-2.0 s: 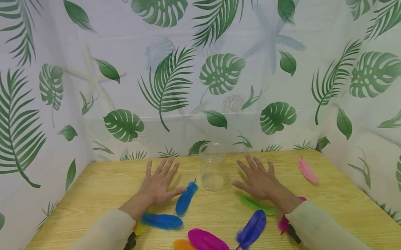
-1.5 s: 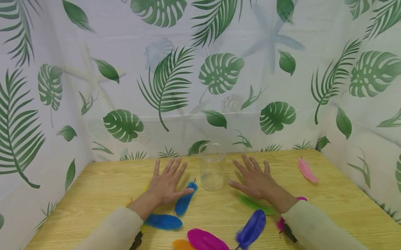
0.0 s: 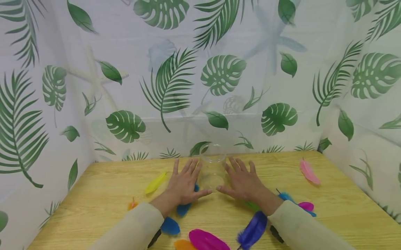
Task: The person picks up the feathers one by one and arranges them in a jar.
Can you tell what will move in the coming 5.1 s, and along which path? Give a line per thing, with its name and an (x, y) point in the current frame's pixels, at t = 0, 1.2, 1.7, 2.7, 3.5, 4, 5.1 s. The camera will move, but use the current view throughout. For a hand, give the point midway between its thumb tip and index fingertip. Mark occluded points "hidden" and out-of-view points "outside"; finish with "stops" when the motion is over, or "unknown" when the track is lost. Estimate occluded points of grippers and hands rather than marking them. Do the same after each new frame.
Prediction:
blue feather: (184, 207) (184, 207) (184, 207) (194, 206) stops
left hand: (212, 171) (212, 175) (212, 176) (210, 180) stops
right hand: (225, 170) (226, 178) (226, 184) (224, 184) (225, 183) (228, 178) (244, 162)

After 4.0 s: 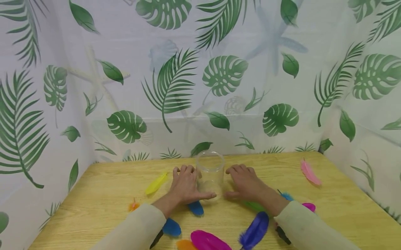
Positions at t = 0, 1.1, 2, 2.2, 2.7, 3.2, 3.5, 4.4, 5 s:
right hand: (230, 179) (245, 162) (264, 159) (268, 159) (282, 161) (290, 164) (290, 164) (297, 170) (303, 173)

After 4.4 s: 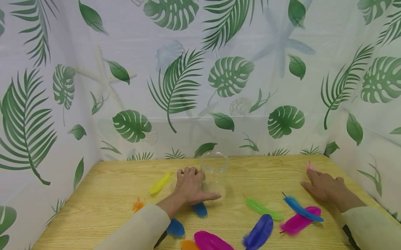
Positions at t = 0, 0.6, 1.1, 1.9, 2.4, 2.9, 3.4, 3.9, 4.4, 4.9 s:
light pink feather: (312, 169) (311, 173) (304, 176) (292, 170) (277, 168) (262, 163) (246, 162) (227, 162) (217, 180) (217, 180)
right hand: (302, 173) (308, 176) (305, 168) (292, 163) (278, 162) (265, 158) (250, 158) (250, 151) (256, 154) (265, 172)

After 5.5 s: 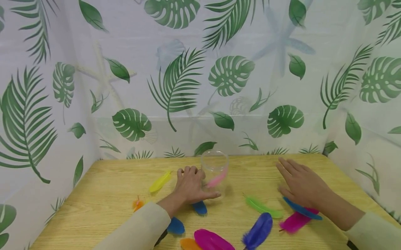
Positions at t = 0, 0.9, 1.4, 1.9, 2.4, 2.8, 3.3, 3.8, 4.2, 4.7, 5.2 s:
blue feather: (301, 210) (292, 202) (290, 197) (291, 198) (290, 188) (291, 178) (282, 179) (273, 178) (257, 171) (228, 168) (210, 176)
right hand: (277, 173) (289, 194) (294, 194) (299, 199) (295, 191) (288, 177) (282, 176) (271, 173) (257, 168) (231, 164) (236, 153)

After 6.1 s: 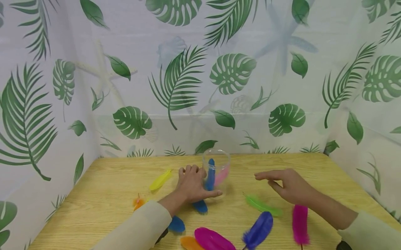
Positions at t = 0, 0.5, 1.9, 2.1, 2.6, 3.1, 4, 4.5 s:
lime green feather: (263, 206) (263, 206) (263, 202) (262, 201) (263, 189) (262, 171) (252, 146) (213, 176)
right hand: (263, 175) (269, 186) (262, 199) (262, 197) (257, 184) (260, 166) (251, 140) (240, 138)

